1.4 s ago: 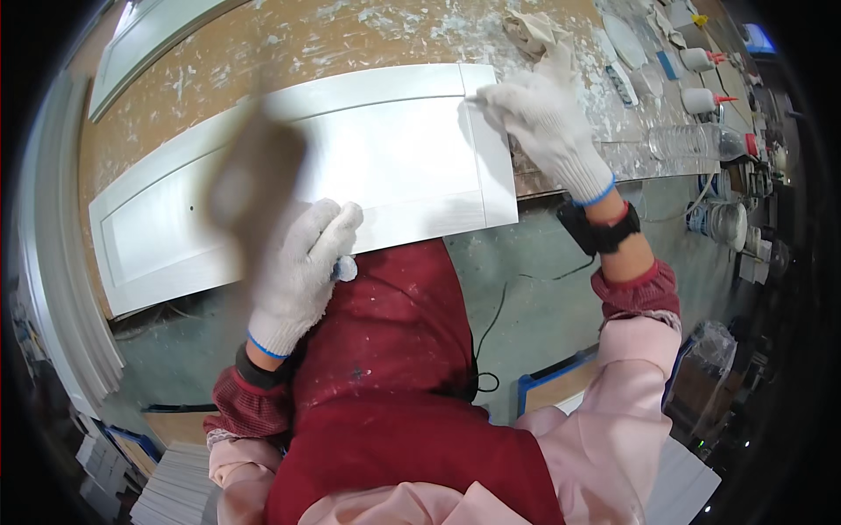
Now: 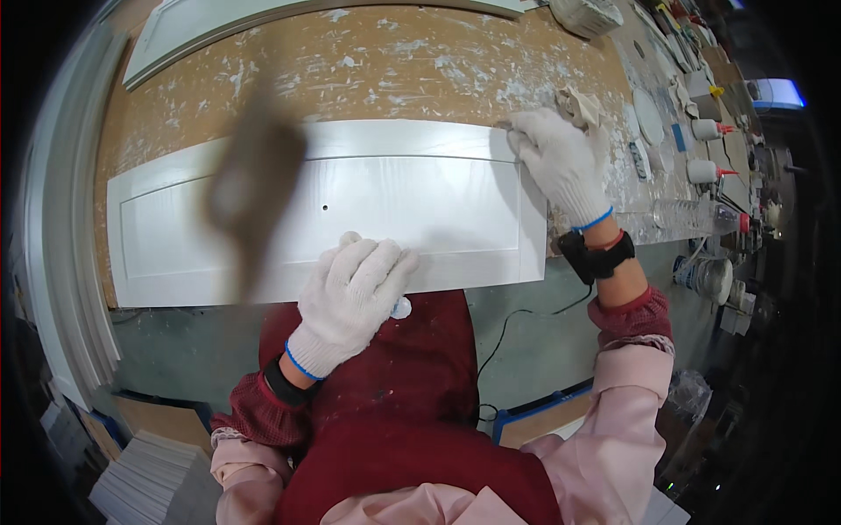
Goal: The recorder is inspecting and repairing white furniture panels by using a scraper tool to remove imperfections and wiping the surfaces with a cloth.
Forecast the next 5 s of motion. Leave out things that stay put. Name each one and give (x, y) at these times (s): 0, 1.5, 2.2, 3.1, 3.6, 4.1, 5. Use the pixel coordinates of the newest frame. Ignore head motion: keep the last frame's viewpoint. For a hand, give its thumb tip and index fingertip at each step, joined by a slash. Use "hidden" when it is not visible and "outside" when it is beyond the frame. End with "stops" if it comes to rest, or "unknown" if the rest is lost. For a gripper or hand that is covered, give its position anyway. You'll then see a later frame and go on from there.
white cabinet door panel with two drilled holes: (328, 210) (231, 226) (230, 221) (232, 226) (231, 227) (233, 226) (241, 224)
thin metal scraper blade: (503, 126) hidden (212, 166) (137, 181) (152, 171) stops
left hand: (388, 286)/(406, 258) (313, 319)/(291, 279) (289, 321)/(272, 274) (277, 308)/(268, 280) (275, 300)/(262, 274) (276, 299)/(265, 274) (286, 304)/(278, 277)
right hand: (512, 138)/(512, 127) (169, 151)/(185, 144) (219, 148)/(210, 163) (146, 164)/(140, 171) (159, 157)/(153, 161) (163, 163)/(145, 175) (164, 159)/(147, 175)

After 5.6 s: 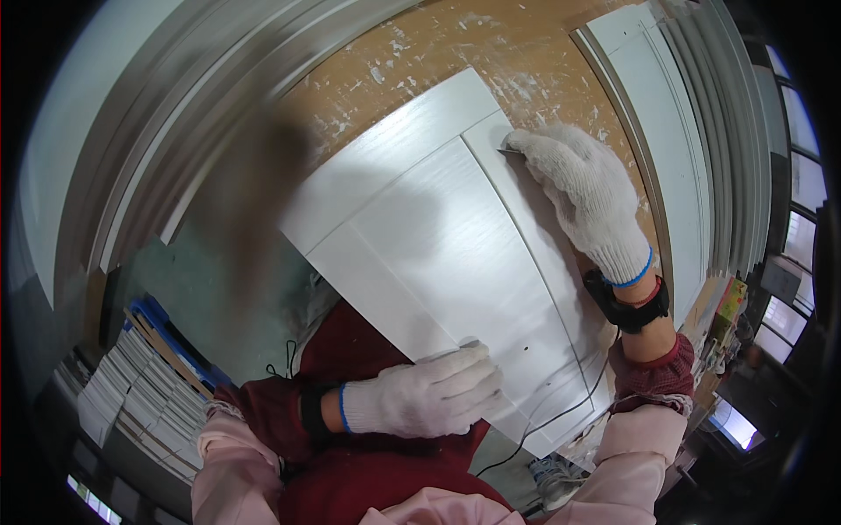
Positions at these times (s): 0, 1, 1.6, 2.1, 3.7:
thin metal scraper blade: (507, 148) (501, 165) (505, 147) (508, 150) (499, 169)
right hand: (537, 168)/(506, 141) (533, 180)/(501, 156) (529, 180)/(504, 152) (534, 172)/(515, 145) (524, 179)/(503, 156)

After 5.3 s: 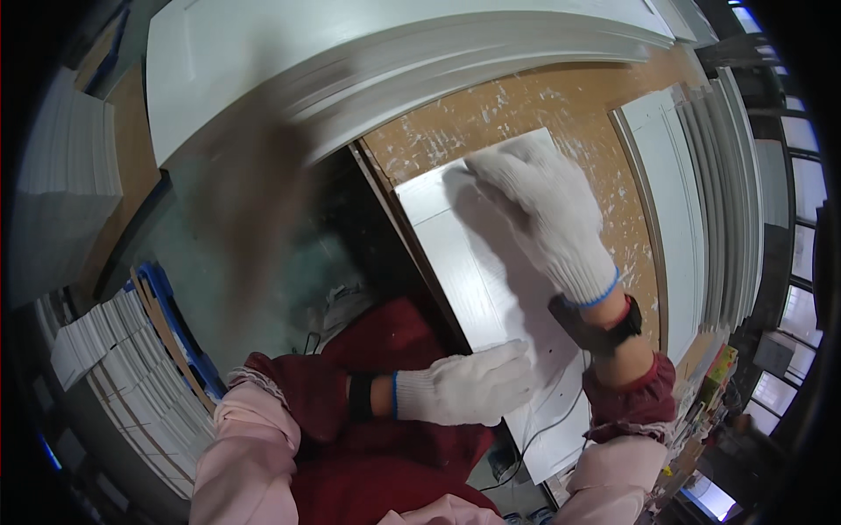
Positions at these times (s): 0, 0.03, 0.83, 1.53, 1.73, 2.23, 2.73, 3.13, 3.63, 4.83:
white cabinet door panel with two drilled holes: (519, 308) (520, 314) (546, 343) (537, 366) (535, 369) (536, 366) (534, 368) (540, 371) (548, 377) (565, 391)
thin metal scraper blade: (467, 165) (461, 156) (492, 339) (541, 483) (530, 448) (548, 447) (592, 420) (590, 410) (574, 414) (628, 375)
small blue and white tube: hidden hidden (402, 389) (461, 396) (464, 401) (471, 400) (472, 406) (477, 411) (491, 418) (529, 430)
left hand: (499, 406)/(516, 381) (497, 409)/(517, 384) (425, 375)/(448, 359) (469, 380)/(504, 379) (470, 383)/(505, 386) (480, 378)/(511, 384) (479, 381)/(513, 387) (484, 391)/(515, 393) (498, 396)/(529, 400) (539, 448)/(561, 408)
right hand: (494, 195)/(483, 178) (481, 188)/(473, 173) (495, 368)/(502, 356) (538, 482)/(542, 478) (530, 463)/(541, 457) (550, 461)/(559, 452) (593, 438)/(597, 433) (595, 428)/(599, 419) (580, 431)/(581, 423) (500, 436)/(555, 430)

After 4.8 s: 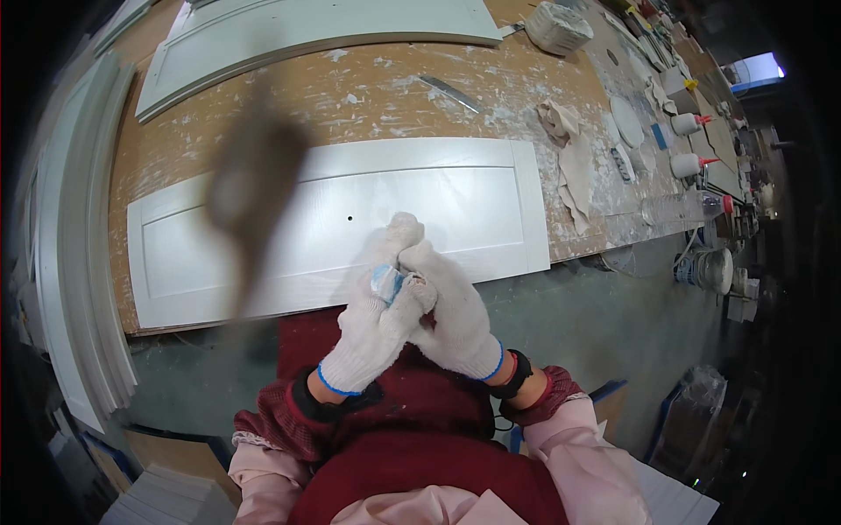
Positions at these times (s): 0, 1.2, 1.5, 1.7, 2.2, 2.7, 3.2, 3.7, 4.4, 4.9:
small blue and white tube: (386, 282) (544, 165) (543, 164) (542, 164) (542, 166) (544, 175) (539, 167) (557, 173) (542, 170) (541, 175)
left hand: (417, 281)/(398, 220) (439, 295)/(450, 246) (439, 299)/(449, 248) (439, 298)/(448, 248) (436, 298)/(450, 249) (439, 295)/(451, 247) (437, 276)/(448, 249) (437, 277)/(448, 248) (430, 293)/(447, 248) (429, 297)/(444, 249)
right hand: (394, 314)/(406, 247) (533, 167)/(539, 152) (531, 166)/(541, 147) (529, 168)/(540, 149) (528, 169)/(538, 156) (529, 175)/(540, 162) (525, 168)/(539, 155) (541, 179)/(540, 172) (533, 176)/(535, 156) (528, 186)/(529, 165)

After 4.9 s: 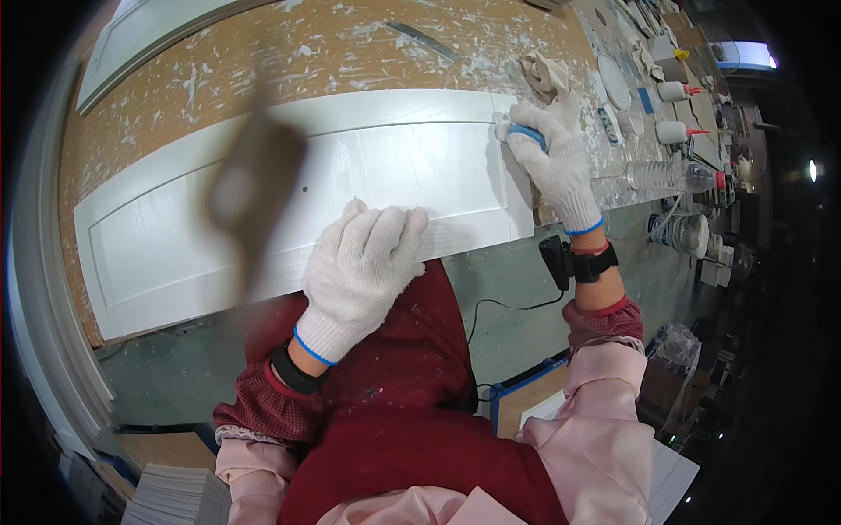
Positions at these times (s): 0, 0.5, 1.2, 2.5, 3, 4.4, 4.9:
white cabinet door panel with two drilled holes: (314, 190) (313, 190) (314, 190) (311, 191) (309, 190) (340, 186) (350, 190)
small blue and white tube: (524, 133) (525, 144) (527, 167) (538, 193) (524, 124) (546, 116) (560, 165)
right hand: (510, 144)/(511, 121) (512, 154)/(513, 132) (516, 173)/(515, 147) (523, 198)/(520, 172) (513, 129)/(514, 107) (537, 116)/(533, 105) (551, 170)/(542, 150)

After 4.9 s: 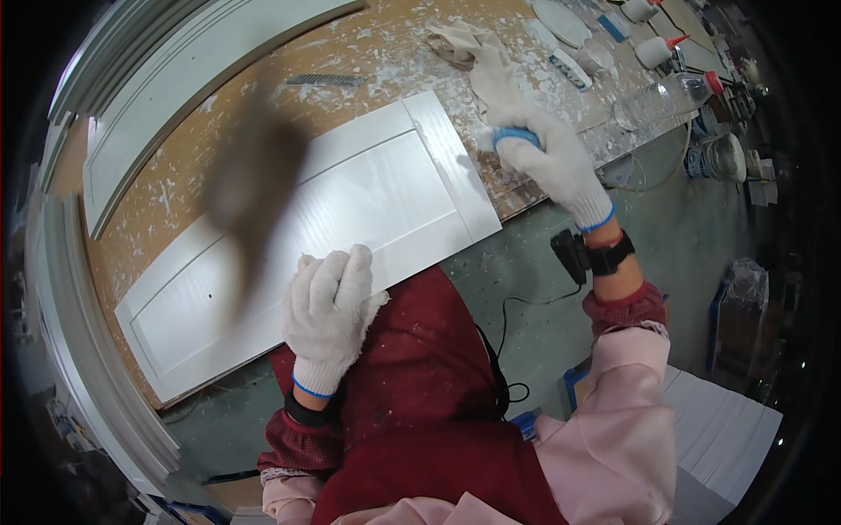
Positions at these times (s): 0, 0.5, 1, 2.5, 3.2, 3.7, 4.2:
white cabinet door panel with two drilled holes: (305, 243) (299, 241) (301, 243) (280, 257) (266, 264) (235, 296) (240, 302)
small blue and white tube: (514, 136) (527, 165) (460, 78) (447, 77) (471, 67) (322, 110) (128, 280)
left hand: (378, 292)/(361, 249) (374, 294)/(349, 247) (374, 310)/(352, 260) (279, 350)/(239, 317) (279, 351)/(237, 321) (316, 346)/(270, 311) (304, 325)/(286, 304)
right hand: (503, 146)/(490, 128) (515, 171)/(507, 147) (456, 83)/(448, 67) (439, 84)/(435, 69) (457, 79)/(457, 66) (316, 120)/(306, 107) (131, 299)/(134, 277)

